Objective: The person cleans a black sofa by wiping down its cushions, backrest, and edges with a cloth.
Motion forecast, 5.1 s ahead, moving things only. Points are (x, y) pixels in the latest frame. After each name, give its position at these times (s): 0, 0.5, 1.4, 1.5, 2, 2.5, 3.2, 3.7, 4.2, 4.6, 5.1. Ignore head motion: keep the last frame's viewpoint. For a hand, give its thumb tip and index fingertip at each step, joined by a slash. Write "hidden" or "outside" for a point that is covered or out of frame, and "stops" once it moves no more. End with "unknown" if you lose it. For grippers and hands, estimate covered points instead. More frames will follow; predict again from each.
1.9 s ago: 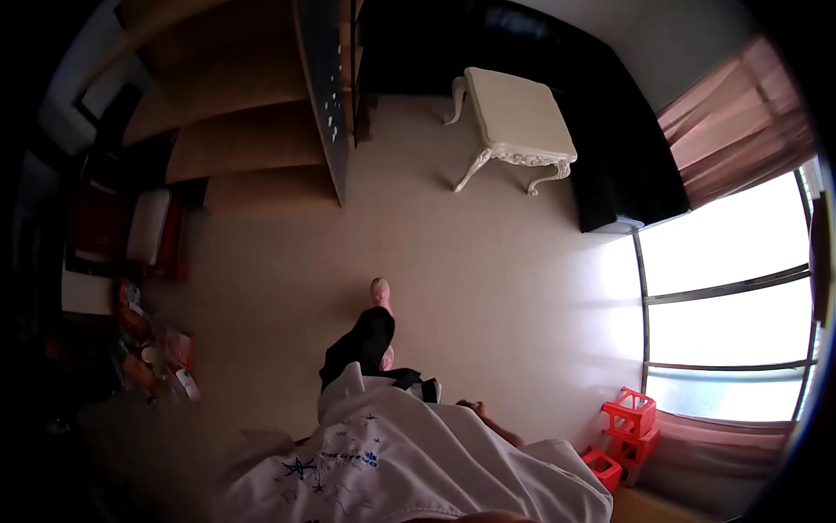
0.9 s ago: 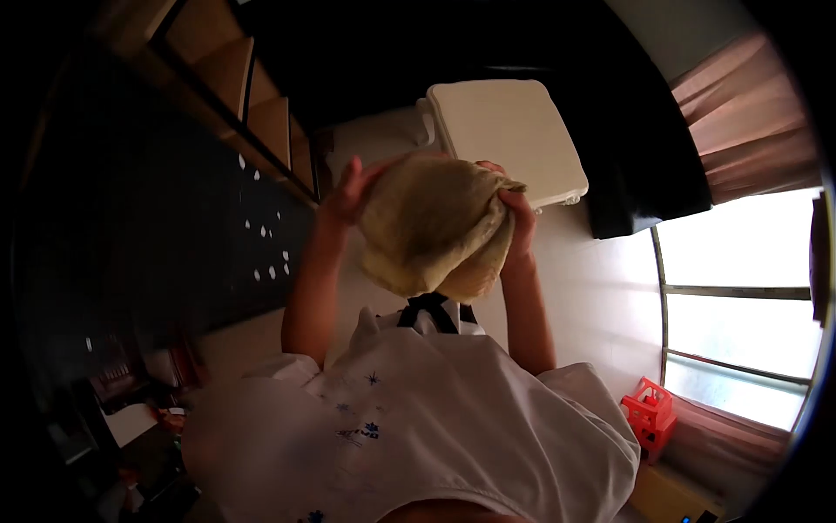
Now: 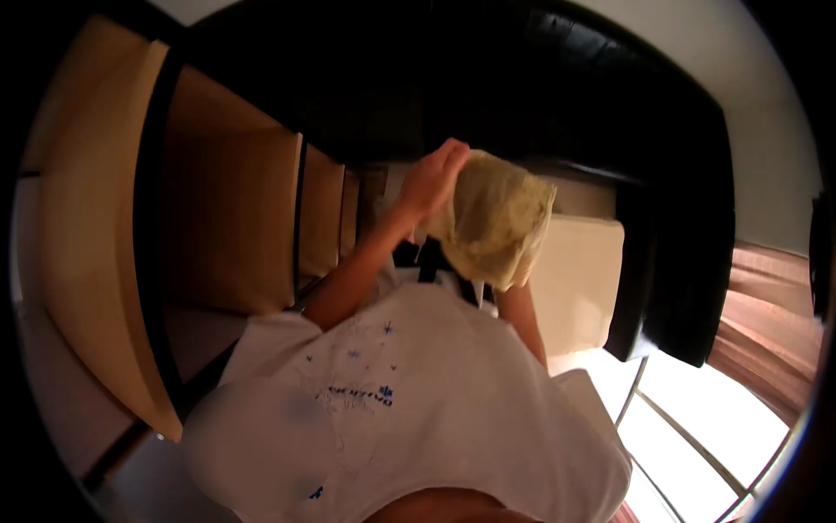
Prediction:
pale yellow cloth: (494, 220) (501, 156) (474, 86) (471, 83) (367, 71) (412, 86) (324, 92) (424, 125) (331, 121) (322, 140) (429, 140)
left hand: (455, 142)/(464, 152) (395, 189)/(385, 198) (417, 176)/(407, 178) (416, 172)/(406, 175) (410, 159)/(399, 163) (402, 157)/(395, 156) (395, 159)/(393, 164) (412, 172)/(410, 176) (434, 175)/(429, 183) (427, 160)/(422, 165) (407, 170)/(406, 178)
right hand: (519, 215)/(501, 191) (520, 143)/(504, 143) (464, 88)/(476, 78) (464, 79)/(476, 75) (351, 77)/(356, 68) (404, 97)/(403, 83) (311, 103)/(311, 90) (423, 141)/(416, 126) (320, 134)/(316, 122) (319, 154)/(310, 147) (436, 153)/(421, 144)

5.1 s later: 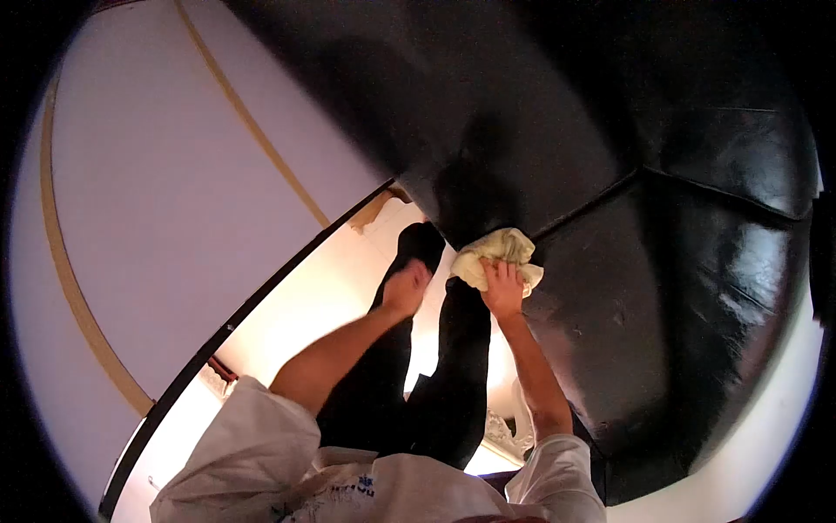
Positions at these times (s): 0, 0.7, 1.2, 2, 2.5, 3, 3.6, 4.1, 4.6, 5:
pale yellow cloth: (498, 261) (493, 168) (471, 158) (446, 258) (387, 102) (494, 197) (639, 309) (569, 75) (609, 236) (606, 294)
left hand: (428, 275)/(420, 274) (452, 208)/(448, 168) (520, 301)/(528, 265) unknown
right hand: (485, 285)/(483, 259) (466, 179)/(480, 148) (443, 162)/(453, 131) (457, 280)/(436, 280) (367, 120)/(364, 89) (478, 220)/(478, 193) (630, 312)/(647, 297) (534, 46)/(561, 27) (585, 240)/(610, 213) (585, 302)/(602, 282)

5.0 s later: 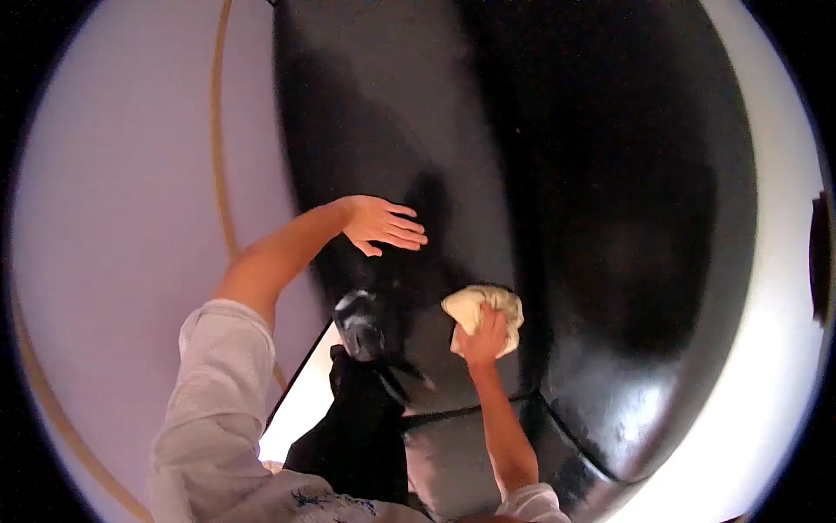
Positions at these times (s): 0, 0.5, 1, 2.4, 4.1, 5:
pale yellow cloth: (485, 318) (431, 89) (421, 91) (366, 172) hidden (526, 512)
left hand: (380, 253)/(420, 247) (390, 270)/(428, 263) (388, 273)/(427, 270) (395, 278)/(428, 277) unknown
right hand: (459, 323)/(482, 303) (396, 87)/(426, 68) (388, 96)/(413, 66) (358, 194)/(355, 160) unknown

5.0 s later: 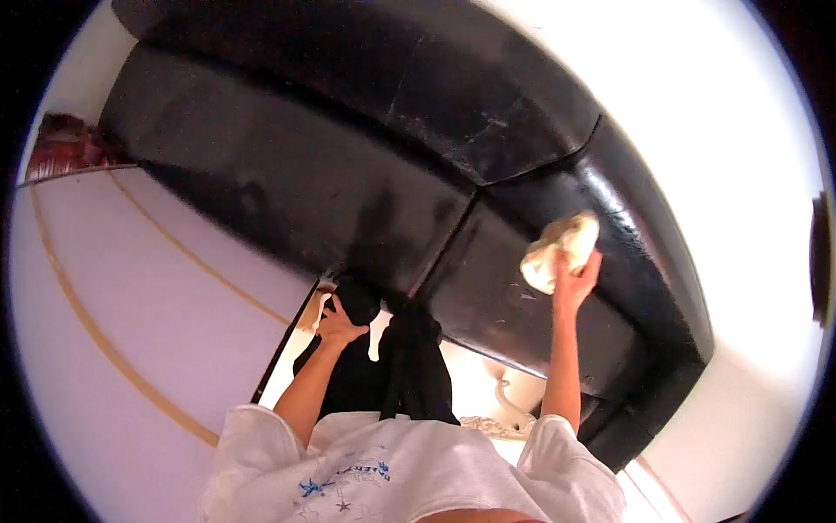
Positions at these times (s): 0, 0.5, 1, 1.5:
pale yellow cloth: (559, 250) (433, 23) (396, 1) (640, 203)
left hand: (367, 329)/(331, 293) (361, 293)/(329, 277) stops
right hand: (560, 251)/(575, 242) (407, 8)/outside outside (645, 185)/(654, 183)

